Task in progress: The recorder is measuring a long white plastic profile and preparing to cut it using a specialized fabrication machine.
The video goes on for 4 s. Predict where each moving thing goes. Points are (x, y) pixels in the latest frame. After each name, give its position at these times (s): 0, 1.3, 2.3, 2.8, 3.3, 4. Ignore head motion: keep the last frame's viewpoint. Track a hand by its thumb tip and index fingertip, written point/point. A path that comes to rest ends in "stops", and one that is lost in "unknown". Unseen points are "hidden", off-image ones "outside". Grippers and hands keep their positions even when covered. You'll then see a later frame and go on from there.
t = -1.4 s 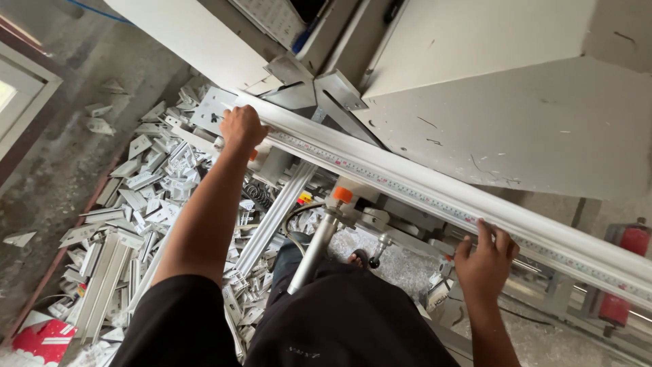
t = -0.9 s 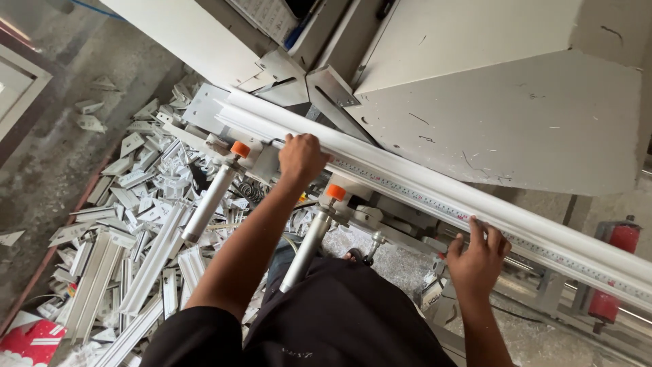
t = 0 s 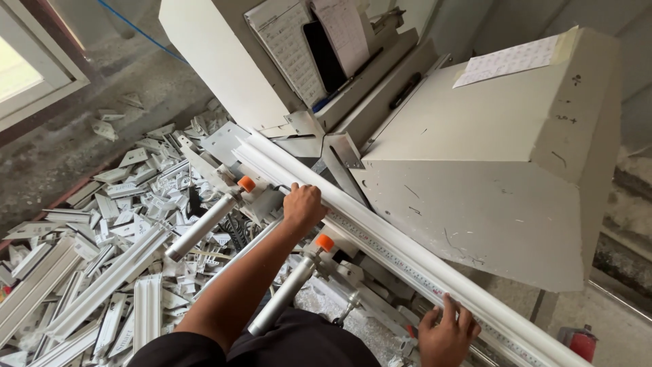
right hand: (437, 310)/(447, 298) (428, 306)/(439, 293) (377, 273)/(388, 255) stops

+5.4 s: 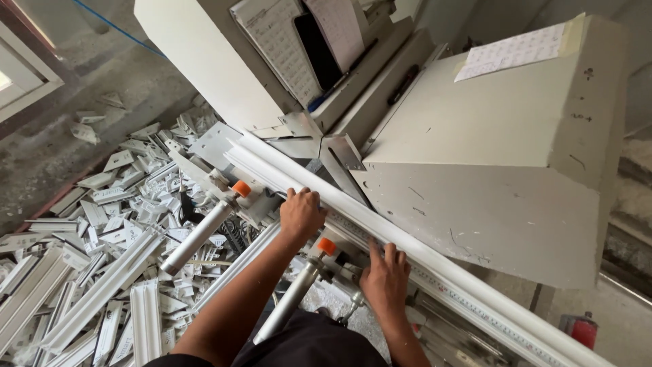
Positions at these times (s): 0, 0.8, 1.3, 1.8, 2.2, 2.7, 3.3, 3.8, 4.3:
blue tape measure: (333, 216) (334, 212) (332, 214) (335, 214) (334, 213) (334, 213) (332, 214) (332, 214) (317, 214)
right hand: (373, 267)/(374, 238) (372, 261)/(368, 233) (367, 260)/(366, 233) (352, 248)/(352, 227) (352, 250)/(350, 222) (355, 254)/(346, 223) (357, 250)/(344, 221) (358, 246)/(342, 220) (374, 251)/(386, 236)

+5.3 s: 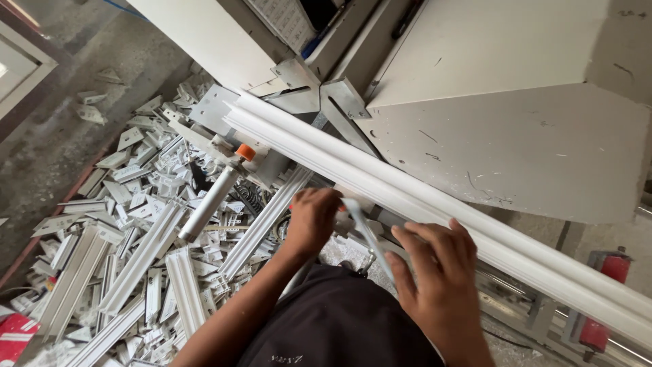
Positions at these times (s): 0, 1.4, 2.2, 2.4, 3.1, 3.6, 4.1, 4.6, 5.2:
blue tape measure: (338, 204) (303, 222) (361, 207) (395, 217) (424, 220) (419, 220) (416, 220) (393, 227) (366, 246)
left hand: (337, 204)/(342, 202) (283, 188)/(302, 203) (317, 169)/(339, 190) (302, 147)/(306, 174) (294, 135)/(289, 158) (280, 131)/(279, 151) (277, 128)/(274, 148) (320, 169)/(318, 193) (361, 216)/(353, 229)
right hand: (388, 257)/(398, 230) (371, 216)/(367, 202) (351, 210)/(365, 197) (384, 222)/(398, 207) (418, 226)/(430, 210) (413, 226)/(426, 209) (411, 226)/(424, 211) (387, 232)/(404, 215) (367, 228)/(364, 230)

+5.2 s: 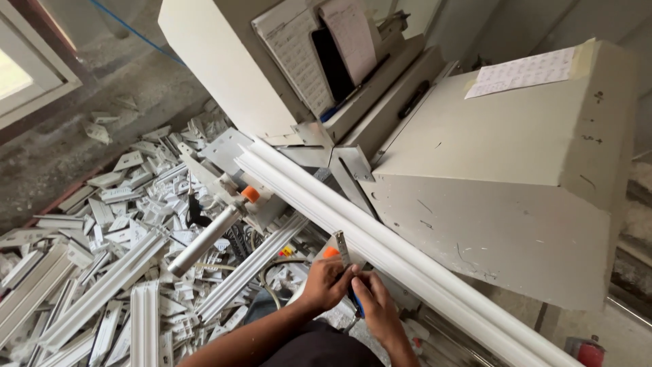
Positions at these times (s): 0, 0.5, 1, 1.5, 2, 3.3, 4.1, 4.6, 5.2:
blue tape measure: (356, 297) (352, 317) (342, 326) (349, 328) (369, 322) (356, 324) (373, 305) (368, 308) (372, 322)
left hand: (355, 266)/(345, 278) (341, 245)/(341, 263) (318, 213)/(335, 224) (332, 245)/(355, 234) (321, 239)/(342, 253) (270, 187)/(295, 176) (274, 196)/(301, 195) (284, 193)/(303, 180) (315, 225)/(330, 224)
right hand: (359, 278)/(354, 281) (349, 296)/(346, 309) (341, 319)/(338, 326) (347, 317)/(342, 326) (374, 294)/(359, 305) (351, 308)/(349, 318) (367, 295)/(360, 301) (361, 301)/(357, 304) (369, 298)/(360, 305)

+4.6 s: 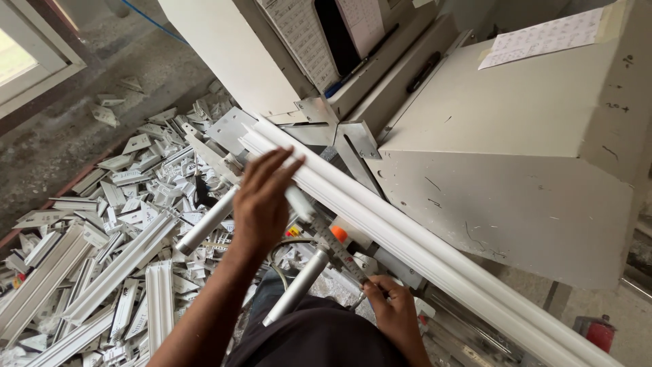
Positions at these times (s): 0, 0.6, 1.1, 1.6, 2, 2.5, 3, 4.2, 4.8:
blue tape measure: (375, 292) (379, 305) (377, 288) (370, 298) (371, 295) (367, 294) (386, 301) (367, 298) (406, 278)
left hand: (288, 176)/(307, 162) (320, 209)/(336, 207) (270, 170)/(294, 169) (328, 208)/(345, 190) (291, 189)/(303, 172) (281, 179)/(304, 181) (89, 101)/(116, 98) (210, 176)/(221, 174) (140, 170)/(158, 176)
right hand: (368, 283)/(364, 286) (377, 281)/(368, 287) (369, 279)/(367, 281) (367, 281)/(362, 284) (366, 281)/(363, 286) (365, 279)/(359, 282) (379, 300)/(378, 302) (368, 279)/(362, 287) (409, 266)/(402, 269)

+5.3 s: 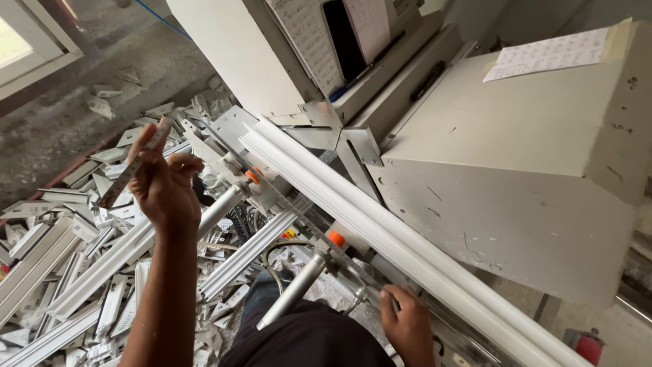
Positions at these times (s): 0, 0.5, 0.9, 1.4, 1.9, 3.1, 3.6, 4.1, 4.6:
blue tape measure: (392, 302) (395, 286) (389, 287) (395, 278) (372, 291) (369, 290) (374, 287) (386, 290) (380, 285)
left hand: (154, 152)/(158, 137) (223, 181)/(233, 194) (232, 198)/(246, 213) (260, 228)/(263, 241) (187, 162)/(197, 163) (183, 150)/(199, 158) (169, 151)/(182, 153) (136, 140)/(153, 143) (200, 165)/(219, 169)
right hand: (385, 290)/(386, 287) (392, 276)/(389, 278) (385, 277)/(380, 282) (397, 264)/(389, 266) (366, 281)/(360, 285) (364, 282)/(359, 288) (367, 281)/(362, 287) (377, 282)/(373, 286) (374, 276)/(371, 285)

